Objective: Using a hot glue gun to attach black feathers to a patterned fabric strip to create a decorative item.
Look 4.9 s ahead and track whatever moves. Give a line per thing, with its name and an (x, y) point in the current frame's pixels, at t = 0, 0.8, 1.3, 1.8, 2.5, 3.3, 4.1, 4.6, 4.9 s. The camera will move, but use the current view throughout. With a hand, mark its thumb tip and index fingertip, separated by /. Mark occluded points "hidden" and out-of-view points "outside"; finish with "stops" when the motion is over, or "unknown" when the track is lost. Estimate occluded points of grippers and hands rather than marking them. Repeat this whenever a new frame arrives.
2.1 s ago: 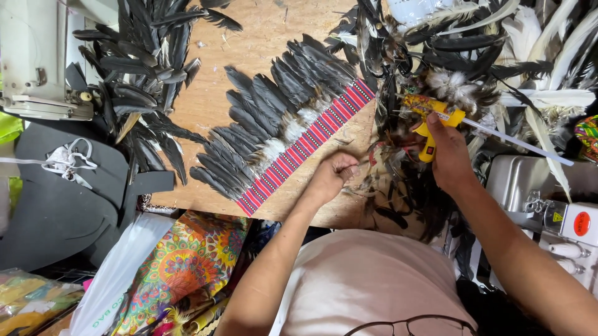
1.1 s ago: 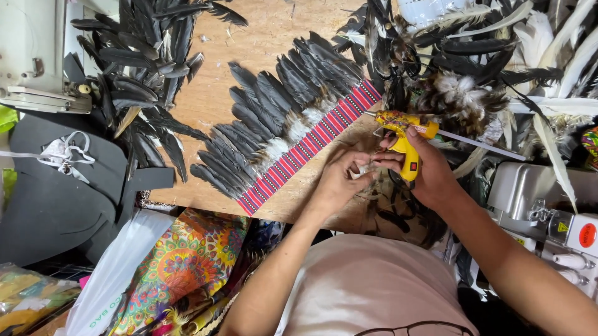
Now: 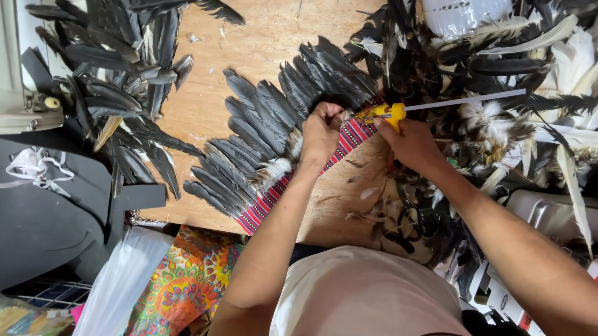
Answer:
yellow hot glue gun: (387, 115) (414, 129) (420, 131) (423, 134) (454, 155) (423, 152) (387, 113) (396, 128) (395, 127)
small brown downy feather: hidden hidden hidden hidden (368, 221) (352, 183) (348, 107) (403, 117) (398, 116)
left hand: (346, 115)/(346, 111) (346, 120)/(342, 118) (348, 118)/(346, 116) (345, 111)/(335, 99) (384, 241)/(371, 240) (362, 187)/(362, 180) (353, 102)/(353, 96) (401, 111)/(414, 117) (400, 113)/(411, 117)
right hand: (382, 120)/(391, 140) (405, 132)/(402, 156) (411, 134)/(407, 158) (413, 137)/(410, 161) (444, 159)/(432, 175) (417, 154)/(402, 170) (380, 119)/(391, 139) (385, 124)/(392, 127) (382, 122)/(389, 123)

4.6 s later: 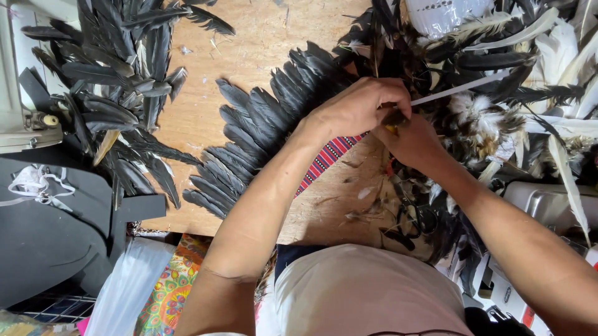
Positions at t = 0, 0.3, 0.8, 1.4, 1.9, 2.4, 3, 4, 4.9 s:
yellow hot glue gun: (390, 128) (389, 126) (378, 110) (376, 111) (415, 112) (417, 115) (417, 120) (466, 138) (472, 160)
small brown downy feather: (393, 117) (389, 116) (356, 97) (335, 117) (336, 114) (336, 115) (337, 115) (331, 117) (331, 117)
left hand: (392, 111)/(405, 116) (392, 112)/(402, 116) (364, 94)/(365, 90) (336, 113)/(334, 108) (339, 113)/(339, 111) (340, 112)/(338, 111) (343, 115)/(337, 111) (364, 191)/(363, 189) (373, 200)/(368, 186)
right hand: (379, 124)/(386, 127) (375, 122)/(383, 123) (373, 116)/(384, 122) (369, 118)/(380, 128) (408, 119)/(408, 124) (408, 122)/(406, 135) (409, 127)/(407, 133) (456, 141)/(438, 146) (466, 162)/(443, 173)

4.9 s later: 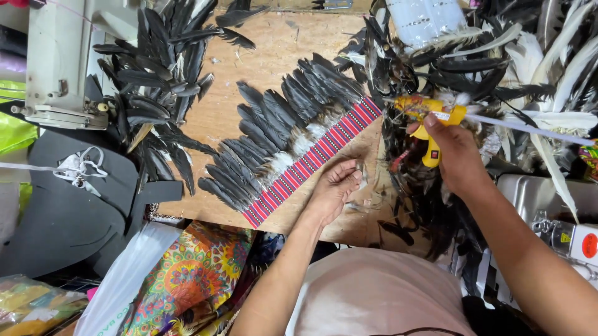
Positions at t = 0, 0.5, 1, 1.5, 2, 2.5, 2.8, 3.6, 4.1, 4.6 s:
yellow hot glue gun: (435, 117) (441, 109) (456, 118) (464, 121) (474, 120) (422, 143) (416, 144) (435, 138) (435, 140) (422, 146)
tuft of fluffy white and brown feathers: hidden hidden hidden (384, 163) (358, 172) (382, 172) (375, 175) (361, 174) (362, 171) (348, 170)
left hand: (362, 173)/(358, 164) (373, 173)/(368, 168) (417, 153)/(415, 145) (357, 154)/(358, 153) (343, 164)/(343, 163) (373, 170)/(364, 160) (379, 181)/(368, 152) (367, 176)/(363, 158) (358, 167)/(354, 158) (329, 184)/(326, 185)
right hand: (429, 116)/(415, 134) (443, 102)/(421, 119) (458, 112)/(434, 129) (458, 116)/(444, 120) (463, 120)/(452, 134) (416, 136)/(401, 149) (411, 142)/(393, 154) (432, 131)/(410, 144) (429, 133)/(410, 146) (416, 142)/(404, 152)

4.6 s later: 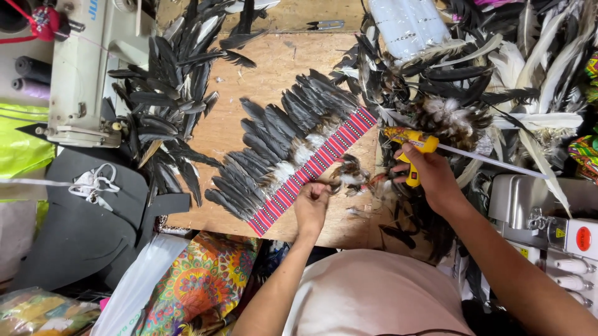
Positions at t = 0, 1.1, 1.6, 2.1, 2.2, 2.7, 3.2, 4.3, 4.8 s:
yellow hot glue gun: (414, 147) (396, 156) (388, 151) (372, 140) (360, 143) (373, 142) (377, 149) (379, 137) (371, 118)
left hand: (330, 189)/(327, 189) (325, 184)/(329, 184) (333, 180)/(331, 177) (340, 177)/(336, 165) (344, 176)/(339, 163) (328, 181)/(328, 172) (340, 172)/(337, 171) (334, 155)/(332, 154) (396, 137)/(407, 130)
right hand: (407, 143)/(398, 153) (385, 160)/(390, 173) (378, 154)/(382, 156) (364, 129)/(354, 145) (353, 135)/(345, 150) (366, 136)/(361, 147) (371, 143)/(364, 154) (368, 143)/(372, 151) (368, 136)/(374, 140)

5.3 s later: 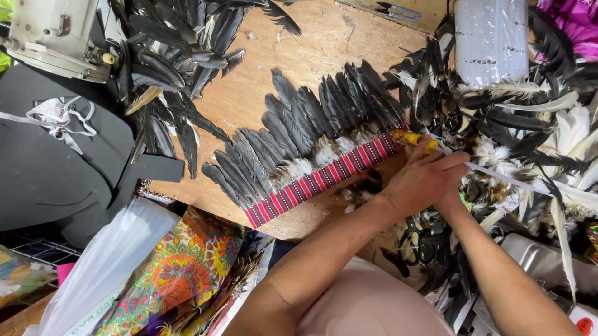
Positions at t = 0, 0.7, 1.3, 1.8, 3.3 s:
yellow hot glue gun: (420, 142) (411, 141) (418, 143) (414, 143) (447, 152)
small white-tipped feather: hidden hidden hidden (371, 128) (378, 141)
left hand: (409, 173)/(408, 153) (444, 172)/(456, 160) (418, 158)/(419, 152) (370, 129)/(369, 124) (377, 140)/(385, 136)
right hand: (474, 197)/(476, 203) (412, 169)/(420, 178) (401, 148)/(410, 162) (411, 146)/(413, 161) (450, 149)/(423, 152)

